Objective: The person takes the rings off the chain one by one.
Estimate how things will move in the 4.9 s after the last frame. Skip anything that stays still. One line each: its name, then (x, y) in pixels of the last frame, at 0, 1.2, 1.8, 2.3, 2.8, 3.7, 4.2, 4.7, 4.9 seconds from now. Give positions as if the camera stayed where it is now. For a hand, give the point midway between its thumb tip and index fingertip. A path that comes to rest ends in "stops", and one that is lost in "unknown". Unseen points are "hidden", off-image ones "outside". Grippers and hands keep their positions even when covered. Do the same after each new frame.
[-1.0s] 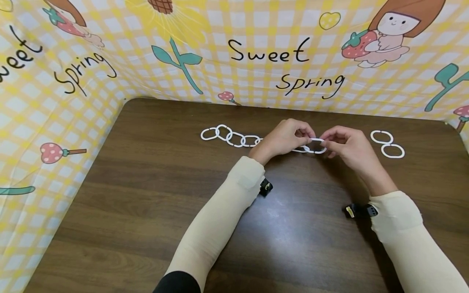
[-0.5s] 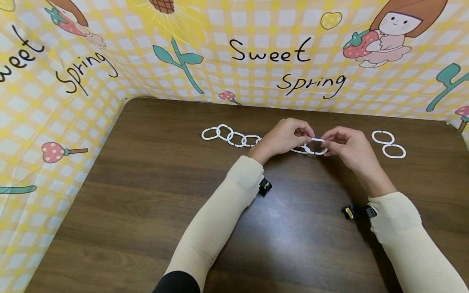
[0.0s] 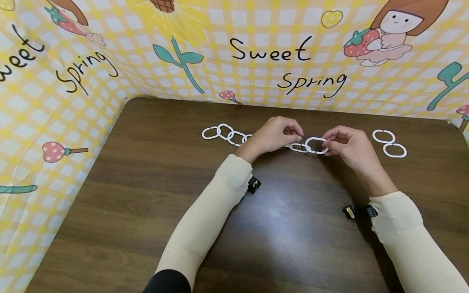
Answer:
right hand: (314, 141) (317, 142) (317, 141) (314, 141) (313, 139) (309, 139) (307, 138) stops

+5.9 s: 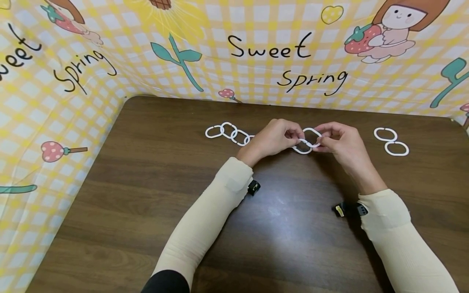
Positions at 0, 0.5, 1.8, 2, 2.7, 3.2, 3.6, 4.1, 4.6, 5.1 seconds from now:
white plastic C-ring: (312, 138) (312, 136) (334, 138) (340, 139) (362, 140) (370, 142) (371, 144) stops
right hand: (308, 136) (308, 135) (330, 136) (336, 137) (360, 136) (365, 139) stops

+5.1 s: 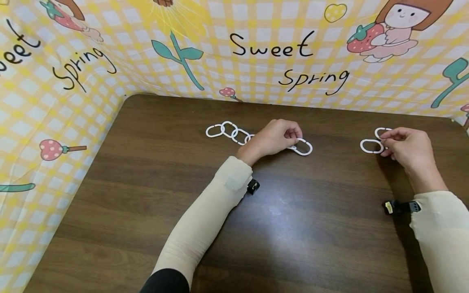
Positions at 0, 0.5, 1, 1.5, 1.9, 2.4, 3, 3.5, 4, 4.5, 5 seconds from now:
white plastic ring chain: (247, 138) (247, 138) (247, 138) (247, 138) (247, 138) (248, 138) (248, 138) (247, 138) (247, 138) (242, 136) (237, 134)
left hand: (290, 140) (291, 140) (291, 139) (289, 140) (288, 140) (288, 139) (287, 138) (287, 137) (287, 137) (283, 135) (272, 139)
right hand: (369, 139) (361, 135) (345, 138) (332, 137) (324, 137) (318, 137) (309, 137) (303, 141) stops

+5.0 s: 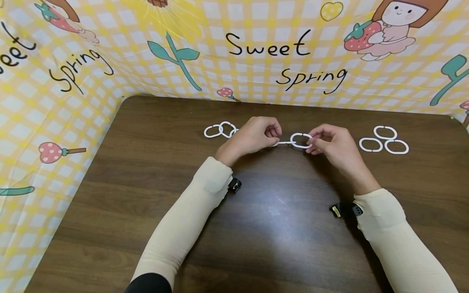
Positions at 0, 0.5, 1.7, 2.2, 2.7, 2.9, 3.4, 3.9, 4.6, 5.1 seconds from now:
white plastic C-ring: (301, 141) (302, 141) (301, 142) (300, 143) (299, 145) (299, 145) (297, 146) stops
right hand: (299, 139) (300, 138) (299, 139) (299, 139) (296, 138) (295, 138) (293, 139) (290, 140) stops

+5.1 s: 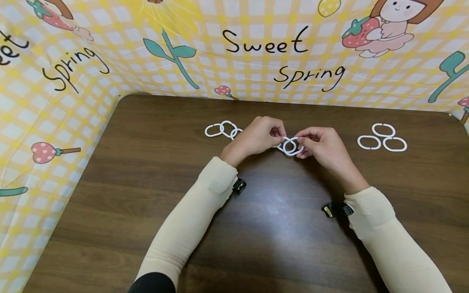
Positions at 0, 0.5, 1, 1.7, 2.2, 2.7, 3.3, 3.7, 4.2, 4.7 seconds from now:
white plastic C-ring: (293, 146) (294, 146) (292, 148) (309, 145) (341, 145) (371, 151) (383, 157) (386, 158) (384, 160) (382, 160)
white plastic C-ring: (287, 145) (286, 144) (287, 143) (286, 139) (284, 136) (285, 134) (284, 133) (286, 135) stops
left hand: (274, 140) (274, 139) (274, 138) (272, 136) (269, 134) (269, 131) (269, 131) (271, 133) stops
right hand: (288, 140) (288, 139) (289, 141) (306, 137) (339, 139) (369, 146) (379, 152) (383, 153) (380, 147) (340, 136)

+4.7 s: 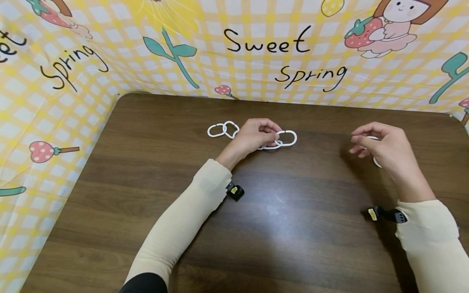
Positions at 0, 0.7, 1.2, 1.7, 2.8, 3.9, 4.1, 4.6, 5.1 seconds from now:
left hand: (271, 135) (271, 136) (272, 136) (271, 135) (262, 147) (260, 141) stops
right hand: (342, 136) (297, 135) (284, 137) (285, 137) (284, 136) (284, 136) (283, 137) (282, 137) (280, 140)

